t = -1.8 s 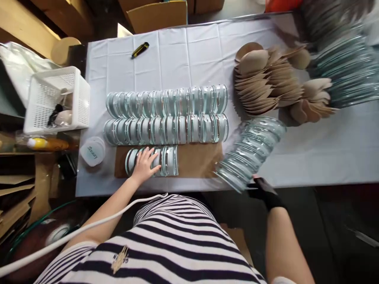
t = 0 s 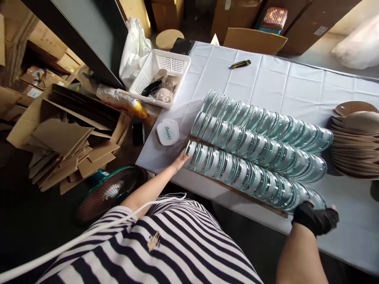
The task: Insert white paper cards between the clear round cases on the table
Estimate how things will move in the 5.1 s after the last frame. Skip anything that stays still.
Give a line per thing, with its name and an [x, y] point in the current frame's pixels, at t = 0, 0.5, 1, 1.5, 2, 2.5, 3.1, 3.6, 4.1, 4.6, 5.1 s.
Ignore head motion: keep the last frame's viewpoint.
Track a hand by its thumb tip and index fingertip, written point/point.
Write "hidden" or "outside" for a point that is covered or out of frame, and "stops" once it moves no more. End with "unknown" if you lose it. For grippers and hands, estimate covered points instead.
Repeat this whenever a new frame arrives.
left hand: [189, 152]/[188, 146] [189, 146]/[190, 141] [189, 145]/[190, 140] [189, 144]/[191, 140] [192, 147]/[191, 139] [198, 156]/[200, 148] [206, 161]/[210, 150] [208, 162]/[212, 153] [219, 170]/[223, 157] [219, 170]/[222, 158] [230, 179]/[236, 164]
right hand: [302, 195]/[318, 197] [192, 144]/[194, 142] [192, 146]/[197, 141] [191, 145]/[192, 143] [189, 167]/[189, 166] [202, 150]/[202, 149] [215, 158]/[214, 157] [209, 175]/[208, 173] [229, 159]/[229, 158] [219, 183]/[217, 182] [240, 161]/[239, 161]

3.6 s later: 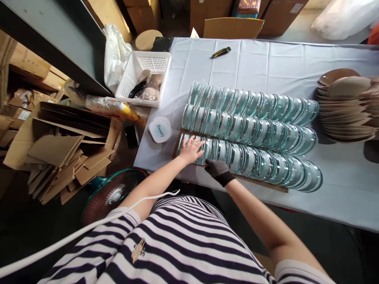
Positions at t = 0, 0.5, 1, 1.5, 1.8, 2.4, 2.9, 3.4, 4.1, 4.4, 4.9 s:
left hand: [203, 151]/[205, 142] [214, 157]/[216, 144] [214, 157]/[216, 145] [226, 164]/[230, 149] [226, 164]/[230, 149] [240, 169]/[244, 153] [238, 170]/[243, 154] [253, 173]/[258, 157] [259, 175]/[266, 159] [270, 178]/[272, 161] [268, 177]/[270, 161]
right hand: [206, 164]/[205, 162] [223, 145]/[223, 144] [217, 170]/[216, 170] [234, 146]/[234, 146] [232, 163]/[232, 163] [249, 152]/[248, 151] [240, 182]/[237, 180] [261, 155]/[259, 153] [275, 172]/[273, 170] [273, 159]/[271, 156] [276, 167]/[272, 163]

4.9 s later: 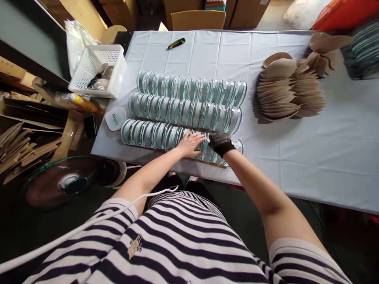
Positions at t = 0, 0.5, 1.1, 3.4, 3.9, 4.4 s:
bunch of white printed paper cards: [115, 118] [115, 118] [115, 118] [115, 118] [126, 117] [123, 119]
left hand: [203, 153]/[206, 138] [210, 153]/[212, 138] [217, 154]/[219, 140] [111, 132]/[105, 128] [125, 126]/[122, 123] [125, 128]/[121, 125]
right hand: [210, 143]/[210, 141] [220, 149]/[220, 149] [223, 140]/[219, 134] unknown

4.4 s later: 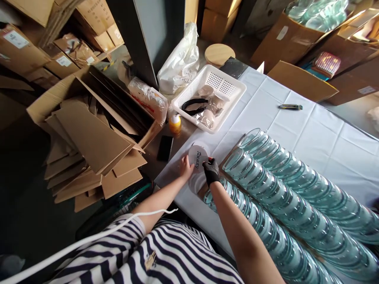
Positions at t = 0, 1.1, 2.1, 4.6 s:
bunch of white printed paper cards: [198, 157] [191, 162] [208, 184] outside
left hand: [192, 165]/[187, 156] [183, 163]/[183, 157] [200, 179]/[202, 173] outside
right hand: [204, 162]/[205, 158] [195, 166]/[192, 160] [215, 179]/[215, 171] outside

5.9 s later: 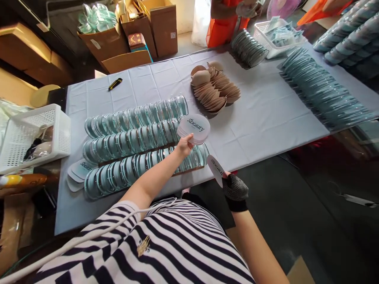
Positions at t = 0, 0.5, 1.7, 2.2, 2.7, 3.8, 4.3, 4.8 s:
bunch of white printed paper cards: [194, 129] [197, 132] [199, 132] [197, 133] [201, 135] [182, 135] [182, 135] [180, 140]
white printed paper card: [216, 170] [206, 158] hidden hidden hidden hidden hidden hidden
left hand: [192, 134]/[192, 131] [197, 138]/[196, 133] [200, 138]/[197, 132] [196, 140]/[196, 136] [201, 145]/[202, 136] [184, 140]/[182, 135] [183, 140]/[181, 136] [183, 146]/[182, 142]
right hand: [226, 175]/[225, 174] [210, 159]/[211, 160] [210, 149]/[211, 150] [205, 166]/[203, 164] [213, 146]/[218, 140] [200, 165]/[202, 165] [193, 164]/[191, 164] [193, 142]/[196, 132]

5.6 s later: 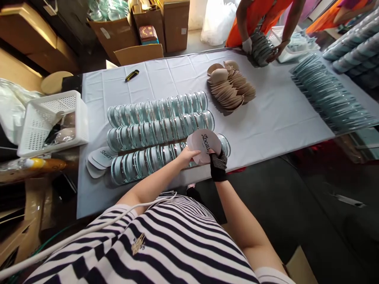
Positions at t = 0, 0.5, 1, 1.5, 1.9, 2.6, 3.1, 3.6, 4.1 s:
bunch of white printed paper cards: [201, 144] [197, 130] [195, 132] [194, 132] [198, 132] [185, 134] [184, 133] [184, 133] [180, 141]
white printed paper card: [208, 144] [209, 168] [204, 153] hidden hidden hidden hidden hidden hidden
white printed paper card: hidden hidden hidden hidden hidden [202, 170] [194, 157] hidden hidden
left hand: [202, 151]/[200, 147] [195, 134]/[195, 131] [196, 136]/[194, 133] [195, 136]/[193, 133] [198, 137]/[195, 135] [186, 135]/[183, 132] [185, 136]/[182, 133] [186, 136]/[183, 134] [182, 146]/[181, 143]
right hand: [213, 149]/[213, 145] [214, 172]/[214, 168] [210, 157]/[210, 159] [204, 157]/[203, 158] [214, 140]/[215, 137] [207, 173]/[207, 171] [197, 162]/[198, 163] [195, 158]/[193, 159] [189, 146]/[196, 138]

